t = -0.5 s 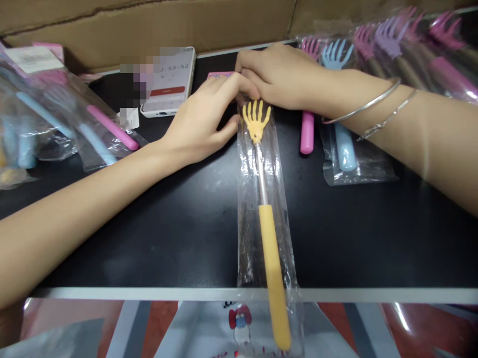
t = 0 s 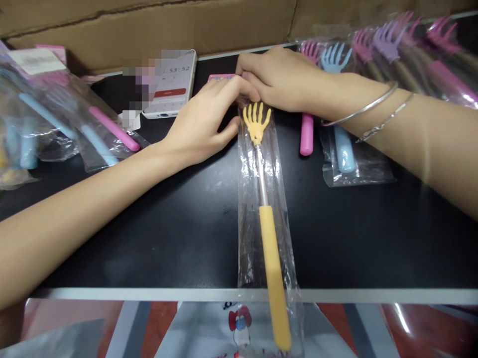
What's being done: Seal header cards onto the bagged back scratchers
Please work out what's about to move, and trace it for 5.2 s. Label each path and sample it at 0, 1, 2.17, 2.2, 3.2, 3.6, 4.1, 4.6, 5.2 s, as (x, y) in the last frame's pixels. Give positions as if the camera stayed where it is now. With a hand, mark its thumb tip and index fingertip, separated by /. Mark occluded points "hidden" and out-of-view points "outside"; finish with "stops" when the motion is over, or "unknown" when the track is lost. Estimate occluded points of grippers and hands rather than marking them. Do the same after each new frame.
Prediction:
left hand: (239, 118)/(256, 102) (239, 121)/(255, 105) (234, 119)/(267, 97) (233, 120)/(264, 98) (234, 123)/(254, 101) (235, 121)/(255, 99) (232, 123)/(254, 99) (230, 124)/(255, 100) (234, 122)/(259, 101)
right hand: (243, 74)/(240, 81) (243, 77)/(238, 80) (242, 73)/(234, 72) (242, 73)/(234, 72) (241, 72)/(237, 75) (241, 72)/(242, 82) (239, 70)/(240, 78) (241, 71)/(243, 82) (240, 72)/(239, 79)

